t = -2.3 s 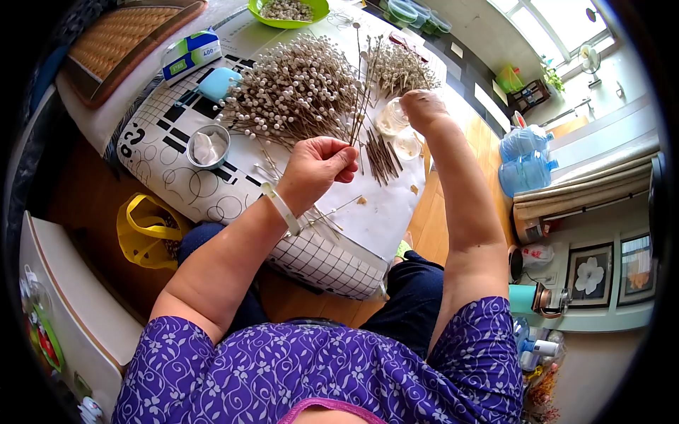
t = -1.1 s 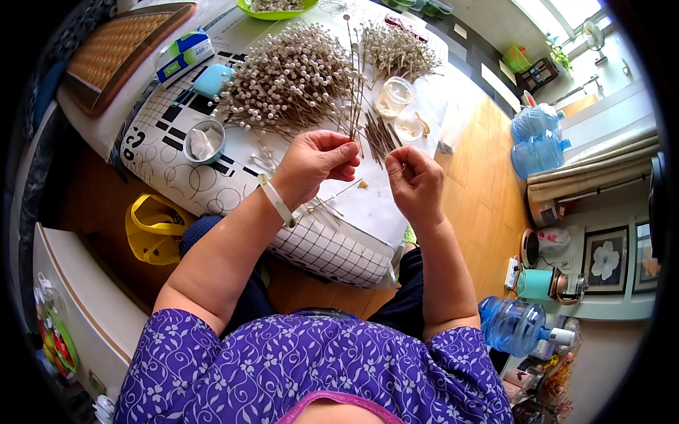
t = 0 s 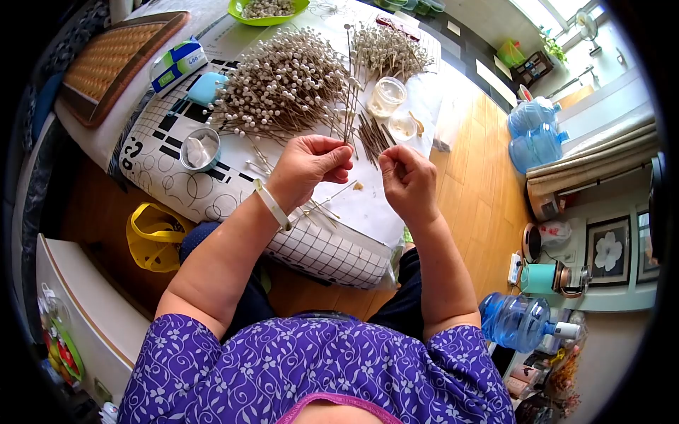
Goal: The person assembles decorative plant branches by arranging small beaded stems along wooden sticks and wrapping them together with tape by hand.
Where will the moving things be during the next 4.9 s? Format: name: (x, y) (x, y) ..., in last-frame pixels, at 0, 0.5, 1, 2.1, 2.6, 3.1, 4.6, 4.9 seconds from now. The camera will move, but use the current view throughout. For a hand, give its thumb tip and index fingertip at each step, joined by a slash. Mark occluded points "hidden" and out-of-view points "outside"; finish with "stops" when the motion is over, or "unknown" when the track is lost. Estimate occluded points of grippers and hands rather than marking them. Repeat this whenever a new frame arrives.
beaded decorative branch: (348, 100) (346, 95) (337, 89) (375, 126) (391, 134) (393, 133) (390, 125) (383, 128)
left hand: (345, 150)/(349, 150) (346, 148)/(349, 148) (342, 142)/(346, 140) (359, 167)/(366, 170) (362, 173)/(366, 178) (360, 170)/(366, 176) (358, 169)/(361, 173) (357, 171)/(359, 174)
right hand: (386, 160)/(389, 162) (379, 167)/(381, 171) (352, 171)/(355, 176) (376, 150)/(368, 145) (377, 157)/(371, 155) (376, 155)/(373, 156) (363, 155)/(362, 157) (380, 147)/(363, 156)

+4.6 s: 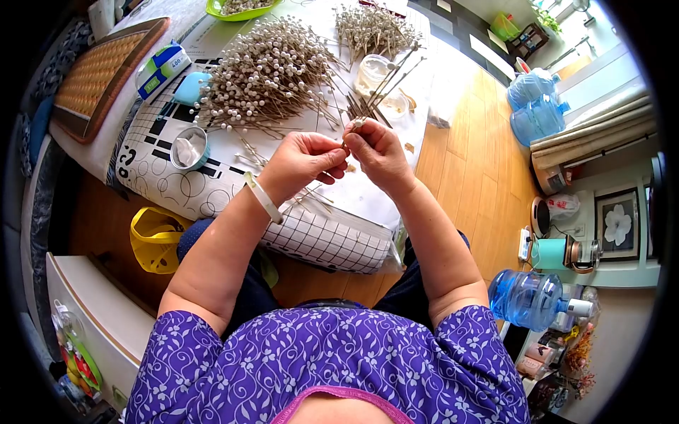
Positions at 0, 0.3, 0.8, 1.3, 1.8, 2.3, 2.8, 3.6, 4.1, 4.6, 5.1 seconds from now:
beaded decorative branch: (372, 101) (365, 104) (368, 105) (366, 109) (354, 103) (373, 109) (368, 105) (375, 103) (374, 102) (366, 100) (372, 96)
left hand: (343, 150)/(348, 154) (342, 151)/(345, 155) (343, 151)/(347, 154) (349, 153)/(354, 155) (338, 144)/(343, 145) (344, 151)/(347, 155) (344, 148)/(346, 153) (344, 148)/(343, 141) (343, 144)/(345, 145) stops
right hand: (347, 135)/(346, 137) (364, 124)/(348, 136) (376, 156)/(376, 122) (359, 160)/(371, 120) (349, 154)/(348, 157) (356, 144)/(350, 143) (353, 144)/(346, 144) (357, 137)/(350, 140) (354, 136)/(347, 140) stops

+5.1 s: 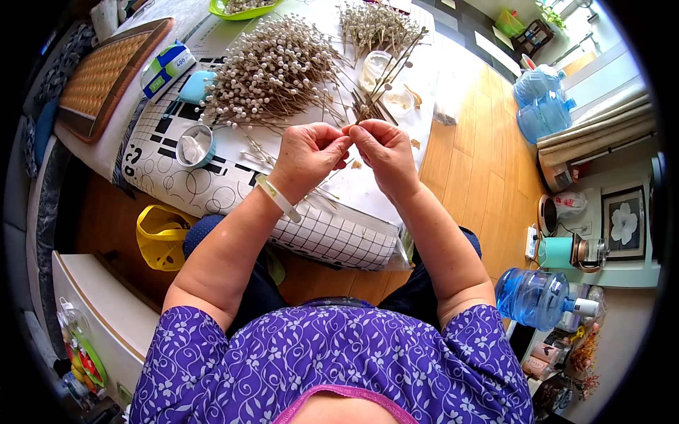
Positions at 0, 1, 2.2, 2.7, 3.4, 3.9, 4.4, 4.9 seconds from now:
beaded decorative branch: (376, 91) (372, 100) (375, 102) (374, 100) (373, 98) (376, 99) (359, 98) (340, 94)
right hand: (355, 131)/(349, 137) (357, 134)/(349, 138) (359, 132)/(357, 140) (359, 129)/(354, 136) (356, 135)/(353, 141) (354, 135)/(354, 142) (361, 138)/(356, 142) (345, 150)/(347, 153)

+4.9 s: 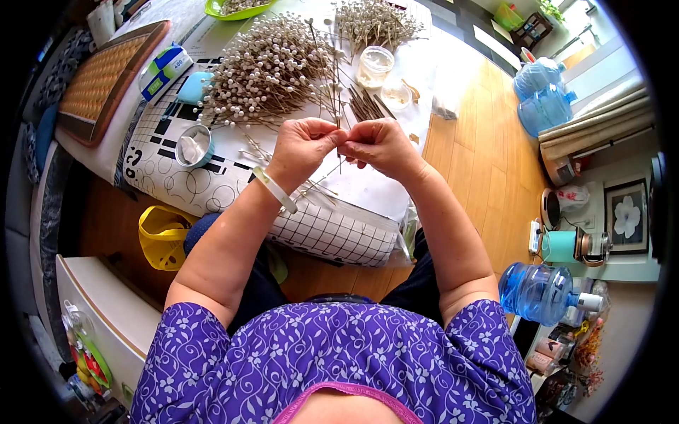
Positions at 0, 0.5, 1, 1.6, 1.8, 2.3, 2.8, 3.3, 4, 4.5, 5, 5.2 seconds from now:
beaded decorative branch: (335, 90) (337, 93) (341, 92) (341, 91) (340, 91) (343, 92) (351, 93) (345, 92) (368, 98) (463, 194) (465, 224) (464, 219)
thin stem sprig with white beads: hidden hidden hidden (323, 179) (323, 179) (323, 179) (323, 179) (323, 179) (323, 179) (323, 179) (323, 179) (284, 199)
left hand: (342, 135)/(345, 133) (347, 135)/(348, 132) (349, 134)/(351, 133) (338, 118)/(355, 129) (344, 132)/(350, 130) (344, 133)/(345, 134) (345, 134)/(349, 135) (341, 131)/(346, 137) (351, 143)/(357, 143) (395, 235)/(401, 232) (394, 263)/(398, 258) (395, 261)/(399, 256)
right hand: (341, 146)/(344, 149) (340, 147)/(343, 151) (340, 149)/(342, 154) (343, 148)/(344, 153) (344, 146)/(344, 153) (342, 145)/(340, 151) (347, 144)/(346, 146) (357, 144)/(355, 148) (360, 124)/(360, 129) (390, 114)/(384, 120) (333, 159)/(331, 156) (336, 169)/(333, 167)

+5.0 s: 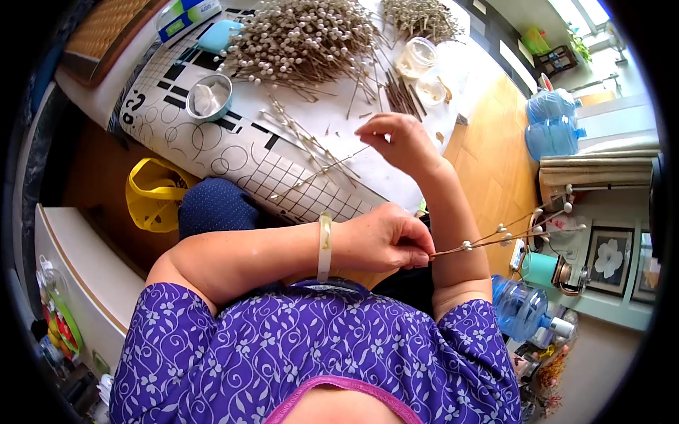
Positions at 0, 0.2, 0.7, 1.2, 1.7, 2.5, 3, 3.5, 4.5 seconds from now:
beaded decorative branch: (496, 234) (496, 229) (494, 232) (495, 235) (494, 236) (490, 238) (501, 225) (506, 211) (495, 255)
thin stem sprig with white beads: (320, 172) (317, 173) (332, 158) (328, 133) (347, 150) (372, 149) (379, 144) stops
left hand: (423, 261)/(426, 256) (423, 258)/(426, 253) (422, 261)/(425, 256) (421, 262)/(423, 259) (420, 260)/(423, 256) (419, 262)/(424, 257) (424, 257)/(427, 252) (420, 248)/(426, 242) (420, 273)/(424, 268)
right hand: (367, 140)/(365, 137) (366, 151)/(364, 149) (397, 188)/(394, 186) (348, 168)/(354, 168) (362, 174)/(368, 175) (383, 189)/(389, 190) (390, 125)/(392, 133) (366, 92)/(369, 102) (387, 181)/(401, 187)

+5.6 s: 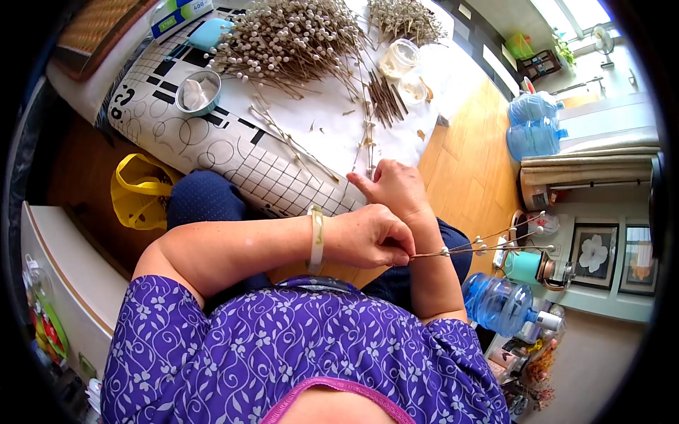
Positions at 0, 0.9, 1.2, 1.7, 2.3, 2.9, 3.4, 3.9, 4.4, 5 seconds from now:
beaded decorative branch: (477, 246) (475, 246) (468, 251) (455, 166) (456, 176) (453, 197) (450, 176) (452, 170) (451, 176) (434, 140)
thin stem sprig with white beads: (368, 136) (372, 137) (385, 137) (431, 119) (424, 125) (427, 134) (424, 131) (423, 122) (429, 131) (422, 118)
left hand: (404, 263)/(408, 258) (403, 262)/(407, 256) (397, 255)/(402, 250) (393, 178)/(398, 175) (394, 183)/(399, 181) (397, 194)/(402, 192) (395, 187)/(400, 187) (393, 184)/(398, 183) (397, 188)/(401, 185) (392, 177)/(398, 177)
right hand: (358, 176)/(384, 182) (379, 179)/(385, 182) (389, 182)/(395, 185) (419, 150)/(416, 150) (451, 127)/(440, 119) (454, 128)/(449, 128) (444, 139)/(421, 129) (415, 145)/(406, 138) (437, 136)/(436, 134) (422, 152)/(407, 137)

